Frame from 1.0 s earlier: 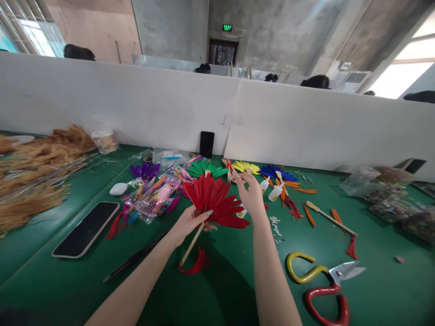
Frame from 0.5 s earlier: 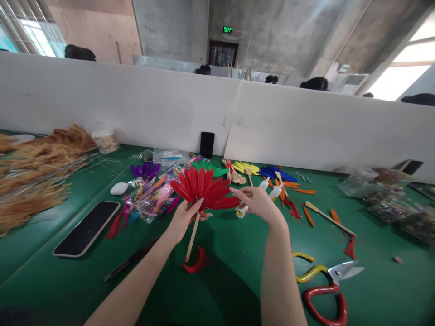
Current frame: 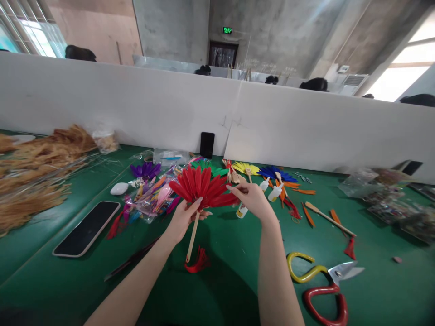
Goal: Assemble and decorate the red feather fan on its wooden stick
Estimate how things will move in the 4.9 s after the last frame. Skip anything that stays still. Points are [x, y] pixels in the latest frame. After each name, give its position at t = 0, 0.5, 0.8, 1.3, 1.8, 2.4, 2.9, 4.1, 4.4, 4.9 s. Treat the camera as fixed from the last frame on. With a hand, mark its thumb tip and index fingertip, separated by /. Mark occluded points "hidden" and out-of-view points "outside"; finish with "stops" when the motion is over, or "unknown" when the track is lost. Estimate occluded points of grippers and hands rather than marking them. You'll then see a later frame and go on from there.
red feather fan with wooden stick and tassel: [202, 195] [202, 194] [202, 194] [203, 196] [202, 195] [204, 198] [208, 201] stops
left hand: [202, 200]/[202, 199] [202, 201]/[202, 199] [203, 201]/[202, 201] [206, 203]/[204, 202] [205, 203]/[203, 201] [208, 206]/[206, 202] [214, 210]/[209, 206] stops
right hand: [228, 187]/[232, 197] [228, 185]/[241, 197] [230, 188]/[240, 199] [231, 182]/[238, 193] [242, 177]/[243, 191] [236, 176]/[233, 182] [226, 182]/[226, 190] [229, 178]/[228, 184] stops

